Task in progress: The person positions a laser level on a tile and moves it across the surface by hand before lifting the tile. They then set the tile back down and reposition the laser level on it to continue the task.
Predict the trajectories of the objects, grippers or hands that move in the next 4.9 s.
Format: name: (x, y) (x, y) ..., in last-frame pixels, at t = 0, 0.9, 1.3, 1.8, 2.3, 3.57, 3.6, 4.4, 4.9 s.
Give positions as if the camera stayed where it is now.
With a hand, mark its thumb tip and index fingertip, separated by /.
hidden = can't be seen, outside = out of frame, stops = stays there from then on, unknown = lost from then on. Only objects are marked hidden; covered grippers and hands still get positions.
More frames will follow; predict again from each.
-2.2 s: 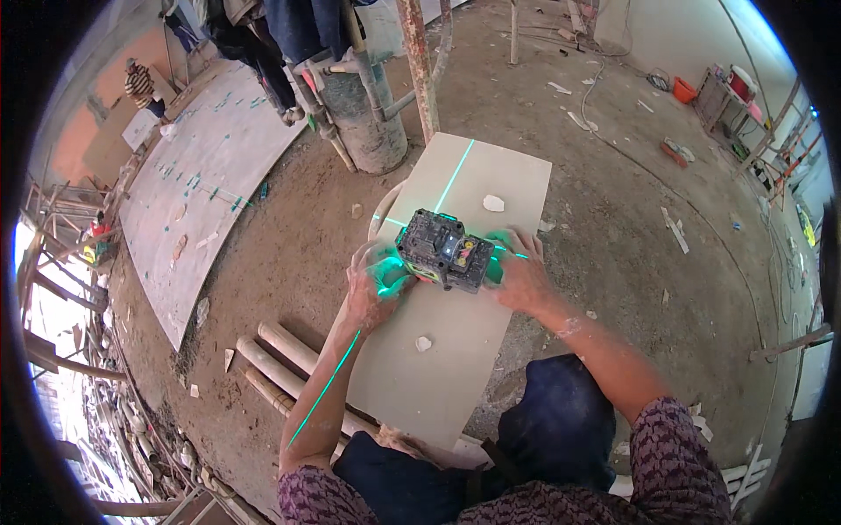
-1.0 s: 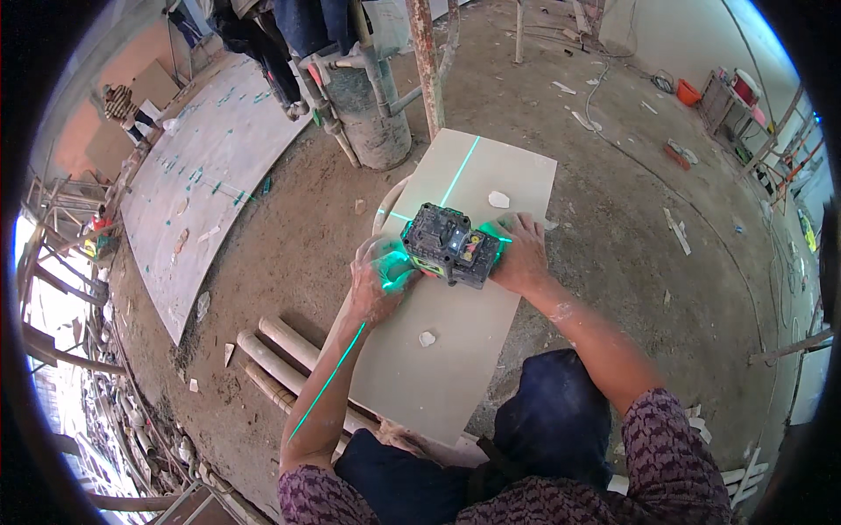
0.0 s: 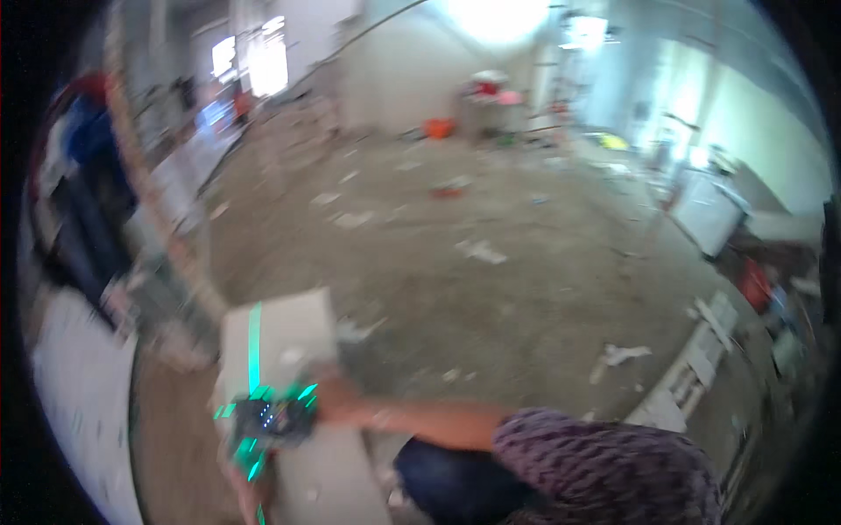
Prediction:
black and green laser level: (273, 419) hidden hidden hidden (257, 433) (278, 411) (278, 412) (279, 410) (271, 420)
left hand: (268, 444)/(260, 435) (251, 453)/(253, 456) (248, 453)/(250, 456) (247, 462)/(246, 463) (260, 454)/(250, 445) (268, 450)/(258, 438) (268, 450)/(258, 439) (268, 448)/(259, 439) (260, 452)/(250, 446)
right hand: (312, 407)/(311, 391) (291, 422)/(286, 400) (290, 418)/(286, 397) (289, 418)/(287, 400) (293, 415)/(288, 385) (300, 404)/(293, 394) (300, 405)/(292, 394) (300, 404)/(294, 393) (301, 414)/(290, 391)

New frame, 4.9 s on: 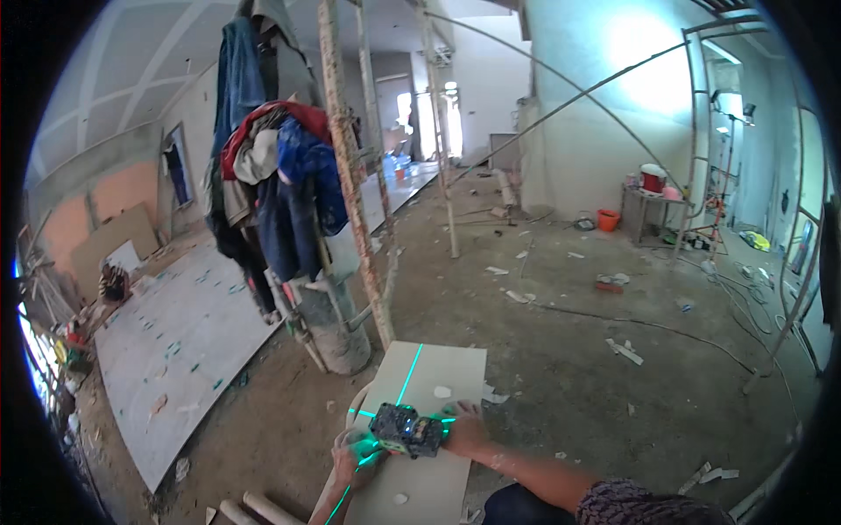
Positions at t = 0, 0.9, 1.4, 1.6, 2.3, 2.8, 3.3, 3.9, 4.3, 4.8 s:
black and green laser level: (406, 430) (413, 425) (414, 422) (415, 415) (420, 410) (409, 424) (407, 428) stops
left hand: (377, 450)/(372, 442) (376, 445)/(371, 439) (376, 441)/(371, 434) (375, 437)/(371, 430) (372, 433)/(370, 425) (375, 439)/(377, 438) (375, 447)/(375, 445) (378, 453)/(374, 446) (373, 452)/(372, 451) (371, 449)/(371, 453)
right hand: (436, 435)/(437, 414) (440, 429)/(441, 411) (442, 428)/(444, 410) (447, 421)/(449, 407) (445, 422)/(446, 405) (439, 430)/(440, 411) stops

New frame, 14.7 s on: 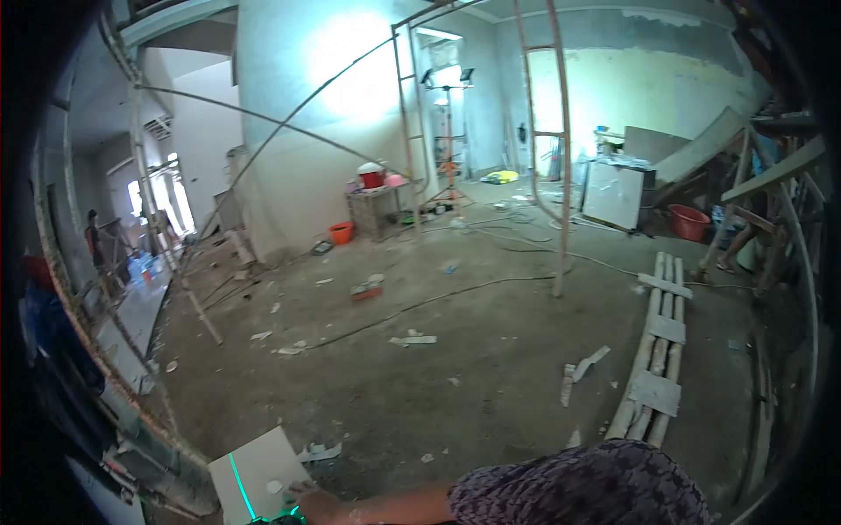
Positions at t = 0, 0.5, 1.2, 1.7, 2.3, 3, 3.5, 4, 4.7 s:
black and green laser level: (279, 521) hidden hidden hidden hidden hidden outside stops

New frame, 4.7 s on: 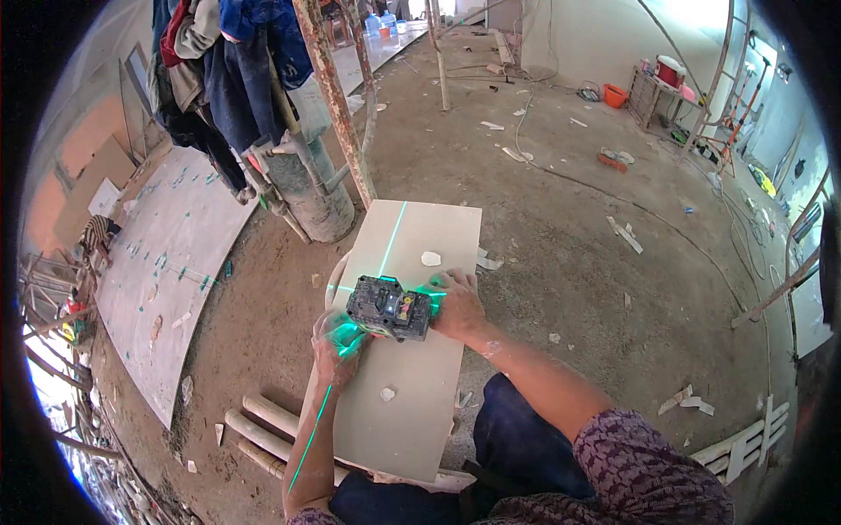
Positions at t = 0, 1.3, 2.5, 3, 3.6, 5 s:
black and green laser level: (389, 308) (395, 298) (398, 293) (397, 296) stops
left hand: (371, 334)/(362, 327) (363, 322)/(358, 315) (361, 314)/(358, 308) (358, 318)/(356, 310) (352, 325)/(350, 317) (361, 325)/(357, 319)

